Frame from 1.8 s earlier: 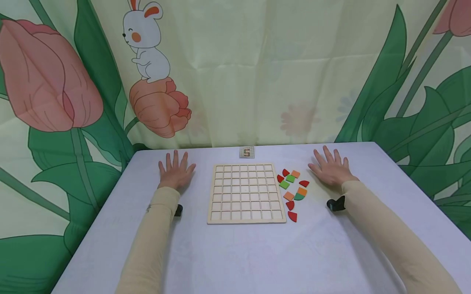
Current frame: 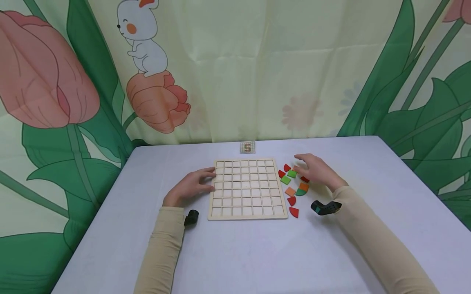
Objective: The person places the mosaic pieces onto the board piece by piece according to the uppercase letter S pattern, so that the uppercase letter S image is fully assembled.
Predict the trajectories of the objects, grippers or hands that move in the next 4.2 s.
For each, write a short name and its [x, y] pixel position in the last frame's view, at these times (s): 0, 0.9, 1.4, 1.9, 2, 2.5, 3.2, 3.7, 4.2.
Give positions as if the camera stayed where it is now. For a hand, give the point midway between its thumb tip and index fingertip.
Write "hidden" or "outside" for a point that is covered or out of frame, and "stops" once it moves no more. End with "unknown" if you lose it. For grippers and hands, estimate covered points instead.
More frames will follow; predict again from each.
red quarter-circle tile: [287, 167] [284, 164] [283, 164] [285, 162] [284, 163] [286, 162] [274, 161] [263, 164] [256, 166]
right hand: [297, 163] [285, 165] [286, 165] [285, 165] [284, 165] [288, 163] [275, 161] [264, 166] [257, 167]

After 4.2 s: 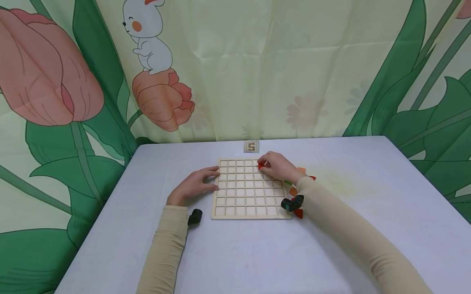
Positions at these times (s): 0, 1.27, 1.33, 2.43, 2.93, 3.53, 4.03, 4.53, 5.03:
orange square tile: hidden [301, 171] [301, 171] [301, 171] [301, 171] [298, 169] [297, 168] [285, 163] [264, 165]
right hand: [262, 167] [258, 169] [258, 170] [295, 168] [306, 171] [299, 168] [298, 167] [286, 162] [265, 165]

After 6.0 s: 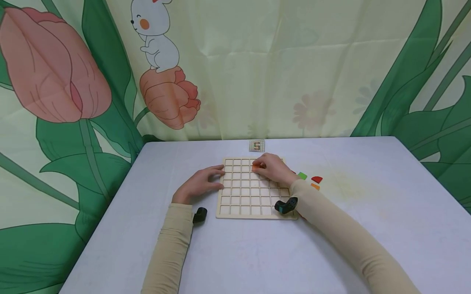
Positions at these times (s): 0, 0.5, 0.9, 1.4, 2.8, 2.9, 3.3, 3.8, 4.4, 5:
right hand: [256, 168] [254, 168] [255, 168] [256, 168] [304, 170] [303, 171] [296, 170] [294, 171] [295, 170] [295, 166]

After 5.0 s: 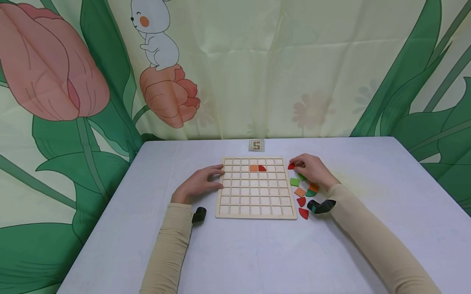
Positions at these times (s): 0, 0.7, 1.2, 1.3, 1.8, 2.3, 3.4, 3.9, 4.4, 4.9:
red quarter-circle tile: [291, 166] [288, 158] [266, 161] [262, 164] [248, 167] stops
right hand: [295, 166] [290, 160] [269, 162] [265, 165] [249, 168] [246, 169] [247, 169] [253, 164] [289, 163] [315, 172]

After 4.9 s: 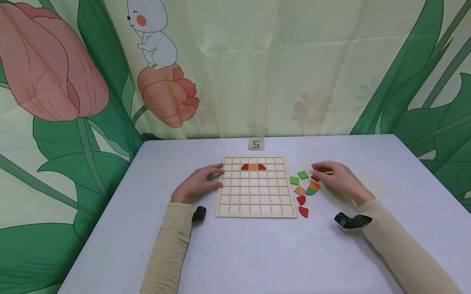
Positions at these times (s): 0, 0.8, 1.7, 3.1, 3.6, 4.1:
light green square tile: [303, 175] [302, 175] [301, 173] [284, 165] [265, 170] [250, 174]
right hand: [314, 170] [306, 174] [304, 174] [286, 166] [266, 170] [252, 175]

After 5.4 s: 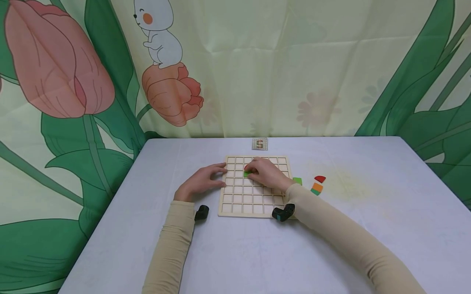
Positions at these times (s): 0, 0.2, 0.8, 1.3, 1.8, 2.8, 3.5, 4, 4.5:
dark green quarter-circle tile: [315, 192] [315, 192] [315, 192] [315, 192] [315, 192] [312, 188] [313, 185] [311, 181] [310, 182]
right hand: [248, 174] [248, 174] [263, 169] [293, 171] [312, 180] [319, 190] [314, 188] [313, 183] [312, 183]

